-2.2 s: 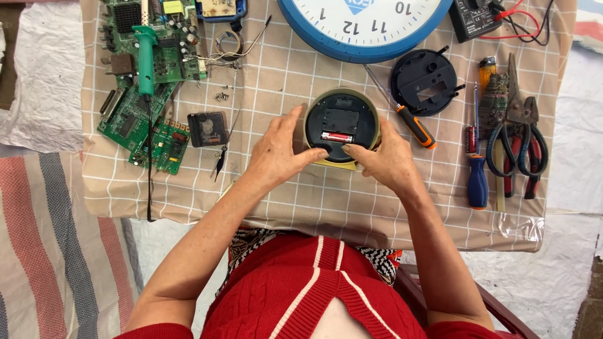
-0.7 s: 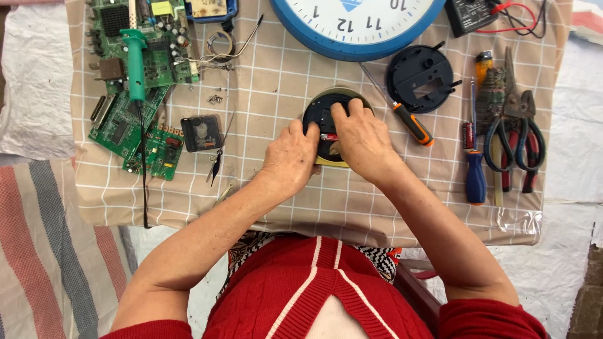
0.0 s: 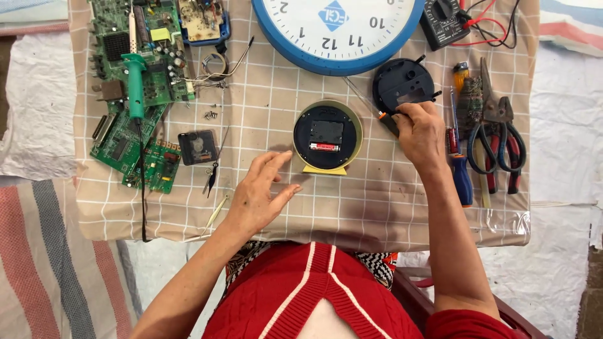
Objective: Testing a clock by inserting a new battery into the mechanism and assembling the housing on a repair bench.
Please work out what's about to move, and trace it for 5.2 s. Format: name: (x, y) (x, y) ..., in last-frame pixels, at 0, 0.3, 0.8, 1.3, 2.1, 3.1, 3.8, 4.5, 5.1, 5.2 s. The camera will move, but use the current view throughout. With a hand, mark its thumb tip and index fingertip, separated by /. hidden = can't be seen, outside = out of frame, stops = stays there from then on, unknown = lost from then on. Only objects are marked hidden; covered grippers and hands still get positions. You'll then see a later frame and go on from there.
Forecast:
round black back cover with barcode label: (403, 88) (447, 84) (274, 173) (260, 164) (278, 157) (333, 154) (335, 133) (331, 133) stops
left hand: (299, 188)/(291, 153) (295, 183)/(292, 155) (258, 145)/(267, 154) (233, 149)/(239, 149) (242, 140)/(245, 137) (280, 168)/(279, 155) (284, 145)/(285, 134) (300, 149)/(293, 130) (301, 144)/(293, 124) (301, 144)/(293, 125)
right hand: (399, 113)/(398, 107) (457, 113)/(456, 109) (336, 170)/(328, 159) (326, 151)/(321, 128) (335, 140)/(332, 125) (369, 161)/(370, 151) (369, 138)/(370, 134) (361, 136)/(364, 131) (362, 137)/(364, 124) (362, 135)/(365, 122)

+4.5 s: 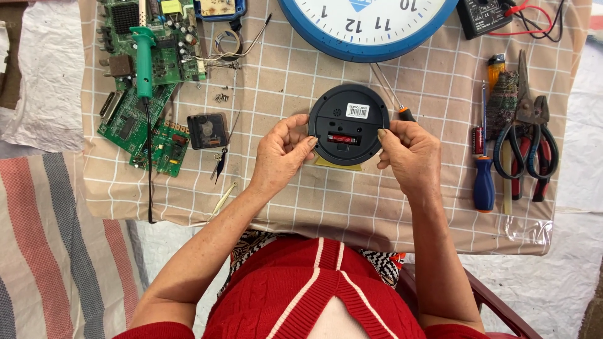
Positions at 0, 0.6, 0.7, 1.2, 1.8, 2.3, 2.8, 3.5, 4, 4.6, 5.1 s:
left hand: (314, 139)/(307, 119) (316, 135)/(308, 112) (316, 135)/(308, 113) (316, 137)/(310, 113) (315, 134)/(313, 118) (307, 146)/(308, 129) (313, 149)/(314, 142) (312, 143)/(312, 135) (318, 132)/(313, 132) (315, 123)/(310, 114) (315, 126)/(308, 113)

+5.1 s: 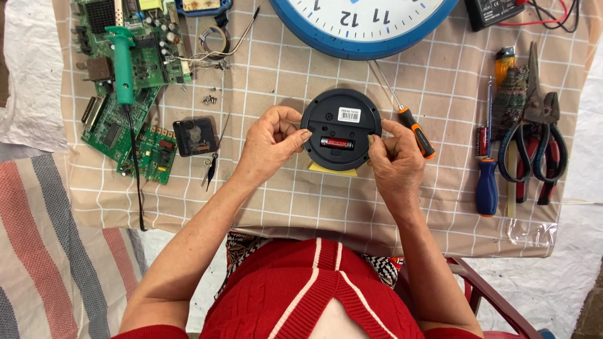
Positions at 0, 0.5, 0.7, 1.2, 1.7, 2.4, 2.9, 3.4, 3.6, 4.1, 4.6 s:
small round yellow clock body: (339, 132) (340, 134) (340, 134) (342, 140) (340, 97) (341, 94) (340, 83) (345, 80) (345, 84) (344, 97) (347, 112)
round black back cover with barcode label: (341, 129) (342, 131) (342, 132) (345, 140) (342, 96) (342, 92) (341, 79) (347, 75) (347, 80) (346, 95) (351, 112)
left hand: (309, 133)/(301, 118) (318, 136)/(304, 106) (318, 131)/(311, 100) (320, 136)/(313, 98) (326, 74)/(318, 53) (335, 108)/(312, 44) (337, 113)/(305, 42) (339, 125)/(305, 40) (332, 107)/(306, 41) (313, 86)/(314, 50) (326, 98)/(330, 65)
right hand: (375, 140)/(383, 122) (365, 139)/(377, 122) (368, 136)/(380, 119) (378, 139)/(390, 122) (363, 83)/(369, 70) (350, 99)/(383, 67) (334, 121)/(384, 58) (341, 115)/(387, 59) (338, 116)/(385, 57) (351, 97)/(358, 94) (380, 88)/(371, 89)

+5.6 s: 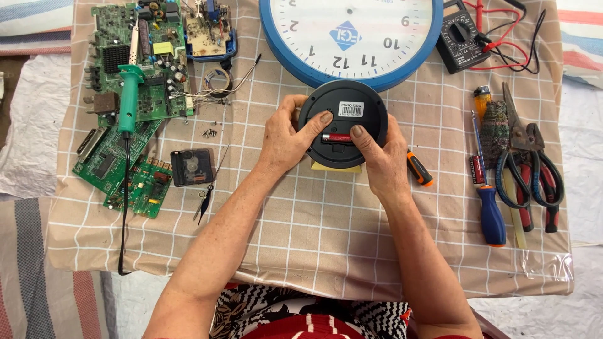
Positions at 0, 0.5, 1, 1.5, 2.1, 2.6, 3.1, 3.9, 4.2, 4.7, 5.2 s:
small round yellow clock body: (342, 126) (342, 126) (337, 126) (330, 119) stops
round black back cover with barcode label: (343, 124) (344, 124) (338, 127) (332, 119) (335, 122) (338, 125) (336, 122) (340, 128) (338, 126) stops
left hand: (331, 115)/(314, 102) (334, 113)/(314, 100) (328, 110)/(318, 110) (314, 98)/(310, 108) (322, 104)/(309, 111) (326, 106)/(311, 108) (325, 105)/(311, 109) (327, 111)/(312, 111) (323, 107)/(311, 113) (319, 103)/(312, 108) (318, 102)/(312, 107)
right hand: (347, 122)/(359, 107) (358, 117)/(359, 103) (346, 128)/(361, 99) (349, 128)/(371, 96) (352, 127)/(357, 123) (349, 129)/(354, 125) (350, 127)/(351, 123) (331, 135)/(333, 131) (335, 134)/(345, 123) (355, 129)/(355, 119) (350, 128)/(354, 123)

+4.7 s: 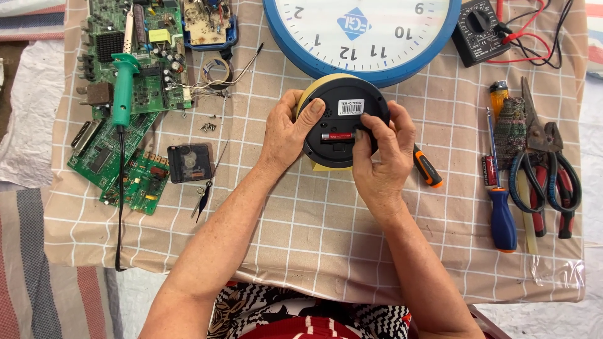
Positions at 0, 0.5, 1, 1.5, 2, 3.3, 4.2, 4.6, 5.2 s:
left hand: (325, 101)/(317, 105) (324, 99)/(318, 104) (323, 99)/(318, 105) (322, 99)/(317, 104) (321, 97)/(317, 104) (322, 100)/(317, 106) (302, 87)/(311, 100) (303, 87)/(311, 100) (308, 91)/(315, 101)
right hand: (363, 128)/(363, 118) (358, 127)/(362, 122) (358, 128)/(360, 124) (365, 135)/(366, 121) (365, 134)/(365, 128) (342, 142)/(339, 139) (371, 128)/(392, 109) (369, 129)/(384, 114) (370, 128)/(385, 114)

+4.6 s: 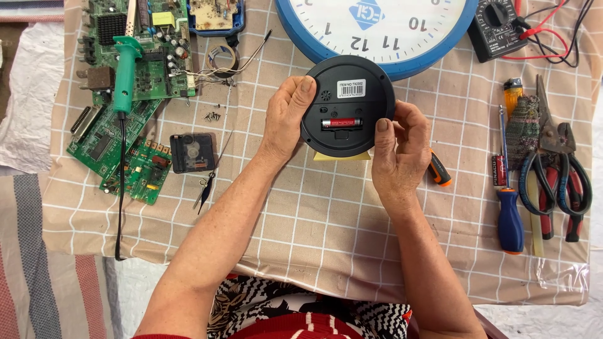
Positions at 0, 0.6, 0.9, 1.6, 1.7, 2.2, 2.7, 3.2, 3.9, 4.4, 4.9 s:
small round yellow clock body: (346, 111) (348, 112) (346, 108) (365, 105) (364, 106) (362, 106) (364, 113) (358, 117) (359, 120) (360, 121) (343, 107)
round black back cover with barcode label: (347, 106) (348, 108) (345, 104) (369, 105) (367, 107) (365, 112) (367, 115) (360, 116) (361, 126) (362, 127) (343, 99)
left hand: (312, 76)/(319, 90) (317, 80)/(323, 92) (314, 76)/(324, 90) (353, 141)/(332, 68) (351, 142)/(330, 70) (344, 135)/(325, 70) (338, 133)/(330, 70) (348, 106)/(333, 79) (345, 109)/(328, 85) (345, 110)/(327, 87) (310, 88)/(302, 71)
right hand: (379, 122)/(395, 107) (380, 122)/(396, 107) (385, 121)/(402, 98) (374, 118)/(411, 86) (376, 119)/(411, 88) (366, 132)/(420, 79) (390, 115)/(407, 93) (377, 116)/(393, 99) (381, 114)/(395, 100) (377, 116)/(392, 103) (402, 125)/(382, 101)

